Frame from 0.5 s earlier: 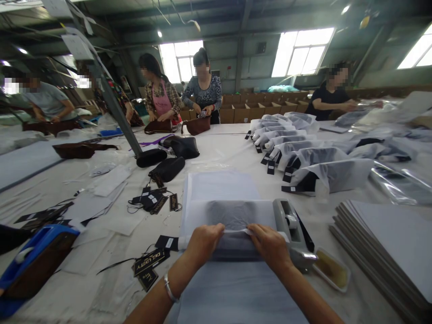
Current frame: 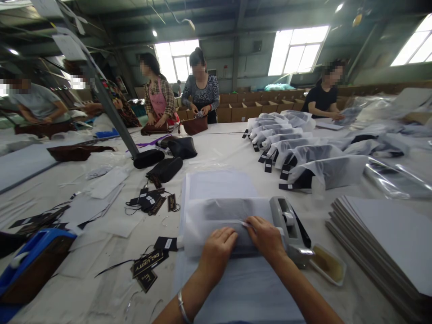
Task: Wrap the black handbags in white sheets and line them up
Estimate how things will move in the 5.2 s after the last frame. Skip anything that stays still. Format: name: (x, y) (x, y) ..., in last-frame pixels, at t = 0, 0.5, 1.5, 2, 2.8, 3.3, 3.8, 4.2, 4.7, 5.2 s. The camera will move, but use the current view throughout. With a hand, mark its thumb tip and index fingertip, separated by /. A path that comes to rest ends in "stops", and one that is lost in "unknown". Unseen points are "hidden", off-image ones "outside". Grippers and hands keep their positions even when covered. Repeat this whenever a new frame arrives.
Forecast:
right hand: (248, 224)/(248, 225) (302, 241)/(304, 236) (308, 267)/(304, 265) (271, 246)/(270, 249) (239, 219)/(243, 215) (286, 215)/(287, 212) (302, 241)/(300, 241) (312, 266)/(305, 264) (305, 270)/(299, 265) (228, 231)/(229, 235)

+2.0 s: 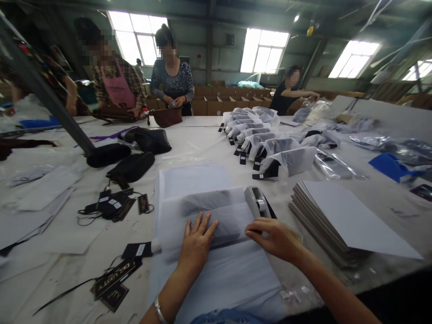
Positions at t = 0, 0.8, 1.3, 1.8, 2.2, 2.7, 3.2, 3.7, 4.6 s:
right hand: (248, 233)/(247, 236) (218, 211)/(221, 207) (259, 202)/(260, 199) (273, 224)/(271, 224) (281, 243)/(275, 242) (276, 248)/(270, 244) (208, 226)/(208, 229) (193, 217)/(192, 215) (220, 236)/(211, 222)

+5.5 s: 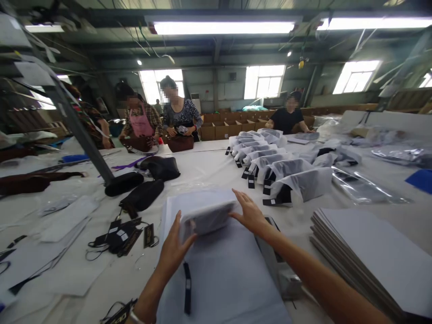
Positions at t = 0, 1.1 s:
black handbag: (208, 219) (326, 184)
white wrapping sheet: (208, 217) (326, 184)
left hand: (194, 231)/(180, 211) (312, 185)/(299, 182)
right hand: (231, 213)/(233, 191) (353, 178)/(349, 168)

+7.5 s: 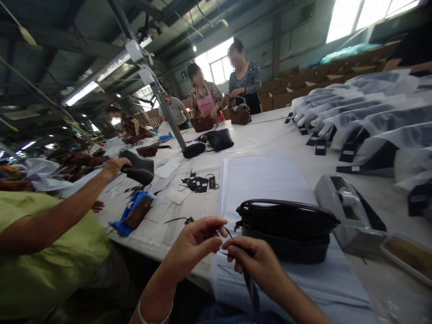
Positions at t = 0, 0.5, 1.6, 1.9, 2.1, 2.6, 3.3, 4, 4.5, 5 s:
black hang tag with string: (251, 288) (270, 292) (246, 282) (265, 265) (269, 261) hidden hidden (263, 279) (262, 283) (260, 287)
left hand: (223, 240)/(225, 225) (225, 233)/(222, 222) (237, 240)/(234, 227) (240, 216)/(237, 205) (249, 220)/(243, 211) (247, 227)/(244, 222) (247, 226)/(250, 222) (243, 219)/(247, 221) (232, 221)/(237, 223) (233, 223)/(235, 228)
right hand: (228, 245)/(222, 251) (252, 240)/(244, 238) (246, 244)/(244, 244) (255, 218)/(254, 218) (264, 207)/(262, 206) (265, 229)/(261, 227) (253, 234)/(249, 230) (254, 233)/(247, 223) (257, 240)/(257, 232) (250, 240)/(245, 225)

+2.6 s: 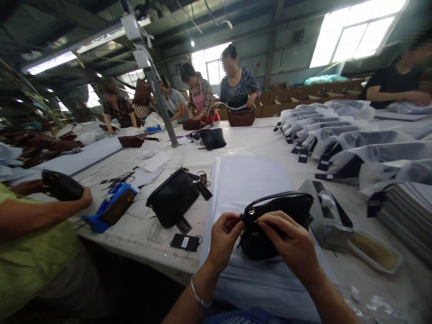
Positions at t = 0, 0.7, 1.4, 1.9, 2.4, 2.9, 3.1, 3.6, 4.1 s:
left hand: (244, 222)/(240, 217) (245, 221)/(247, 217) (241, 214)/(243, 217) (230, 216)/(234, 218) (232, 217)/(233, 222) (232, 219)/(234, 217) (242, 225)/(243, 222) (239, 230)/(235, 219) (236, 227)/(237, 221)
right hand: (263, 223)/(259, 221) (251, 228)/(247, 224) (251, 228)/(244, 218) (254, 234)/(255, 226) (247, 233)/(243, 219) (249, 231)/(243, 226) (248, 230)/(244, 225) (250, 234)/(244, 222) (251, 235)/(244, 227)

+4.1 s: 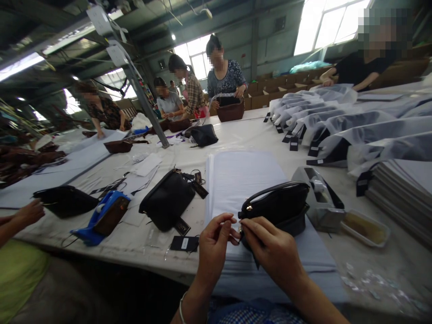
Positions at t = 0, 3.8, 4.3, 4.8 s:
black handbag with strap: (275, 212) (275, 213) (276, 217) (272, 226)
black hang tag with string: (256, 259) hidden hidden (216, 237)
left hand: (232, 224)/(234, 217) (235, 222)/(230, 204) (240, 226)/(236, 207) (200, 225)/(190, 210)

